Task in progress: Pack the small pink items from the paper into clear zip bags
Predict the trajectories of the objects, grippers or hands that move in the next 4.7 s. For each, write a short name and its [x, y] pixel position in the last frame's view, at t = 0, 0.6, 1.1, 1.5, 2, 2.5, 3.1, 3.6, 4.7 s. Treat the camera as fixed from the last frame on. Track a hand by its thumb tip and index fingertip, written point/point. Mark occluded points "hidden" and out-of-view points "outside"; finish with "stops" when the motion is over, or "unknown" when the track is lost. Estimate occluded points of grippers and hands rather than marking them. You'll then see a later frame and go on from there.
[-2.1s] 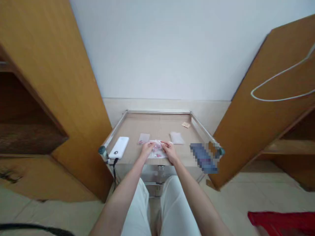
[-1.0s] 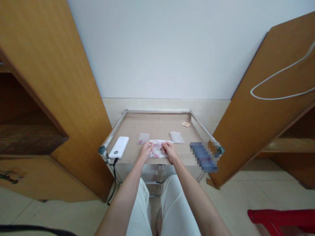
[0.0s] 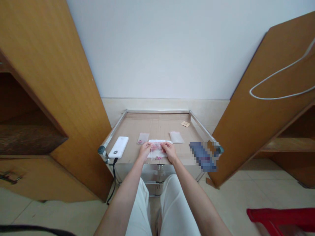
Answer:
left hand: [154, 143]/[153, 146] [156, 144]/[154, 146] [155, 144]/[155, 145] [157, 145]/[156, 146] [157, 145]/[157, 147] [158, 146]/[157, 147] [159, 147]/[157, 147] [157, 146]/[156, 146] [157, 145]/[156, 146]

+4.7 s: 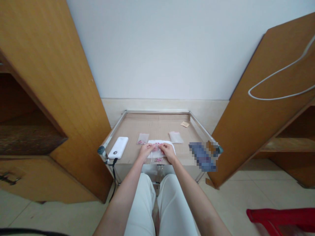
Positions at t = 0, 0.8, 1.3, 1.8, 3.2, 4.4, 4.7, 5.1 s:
clear zip bag: [156, 154] [155, 152] [158, 146] [158, 145] [144, 137] stops
left hand: [156, 145]/[156, 146] [154, 143]/[155, 144] [160, 152]/[159, 148] [158, 148]/[153, 142] [149, 141]/[146, 135] stops
right hand: [159, 145]/[160, 149] [161, 144]/[160, 148] [165, 141]/[163, 145] [165, 140]/[163, 143] [164, 140]/[161, 142] [173, 135]/[172, 134] [174, 138]/[176, 135] [179, 134]/[178, 133]

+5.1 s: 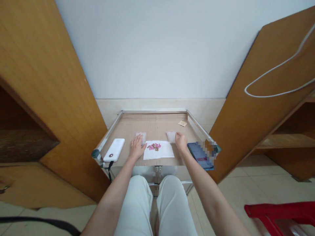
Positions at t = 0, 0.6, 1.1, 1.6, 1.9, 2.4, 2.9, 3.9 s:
clear zip bag: [171, 137] [156, 136] [155, 141] [151, 147] stops
left hand: [146, 143]/[143, 136] [149, 137]/[148, 135] [148, 144]/[149, 141] [153, 143]/[153, 144] [152, 144]/[153, 145] [152, 147]/[152, 150] [150, 147]/[151, 149] [154, 155]/[155, 142]
right hand: [177, 134]/[175, 133] [165, 139]/[164, 136] [154, 148]/[156, 148] [153, 146]/[152, 142] [153, 147]/[151, 143] [154, 147]/[153, 149] [157, 146]/[155, 146] [154, 151]/[152, 146]

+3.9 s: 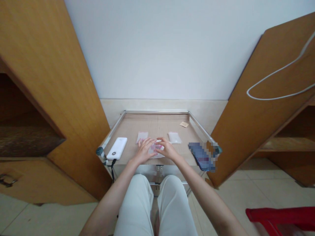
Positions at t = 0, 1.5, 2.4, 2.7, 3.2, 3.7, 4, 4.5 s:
left hand: [156, 154]/[157, 141] [152, 149]/[150, 141] stops
right hand: [156, 150]/[154, 146] [163, 145]/[163, 146] [159, 138]/[158, 138] [152, 141]/[152, 143] [163, 144]/[161, 144] [164, 146]/[162, 147] [162, 142]/[161, 143] [163, 142]/[159, 140]

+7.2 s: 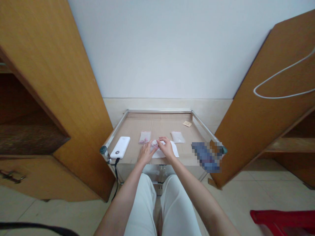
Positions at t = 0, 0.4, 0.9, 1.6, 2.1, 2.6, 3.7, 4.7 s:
left hand: [156, 148]/[154, 141] [156, 148]/[153, 141] [156, 148]/[153, 141] [156, 148]/[154, 141] [156, 148]/[154, 141] [156, 148]/[153, 141] [162, 146]/[159, 138] [155, 143]/[155, 146]
right hand: [159, 140]/[158, 141] [167, 146]/[162, 144] [166, 144]/[163, 145] [163, 142]/[161, 142] [161, 148]/[161, 149] [159, 139]/[157, 143] [163, 143]/[161, 145] [163, 142]/[162, 146]

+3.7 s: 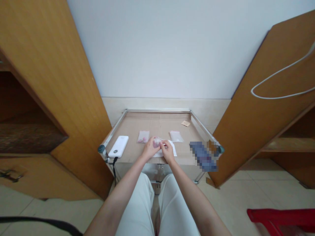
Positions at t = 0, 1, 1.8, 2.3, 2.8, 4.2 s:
clear zip bag: [156, 143] [156, 150] [156, 152] stops
left hand: [160, 146]/[157, 138] [153, 142]/[153, 145] [154, 144]/[154, 145] stops

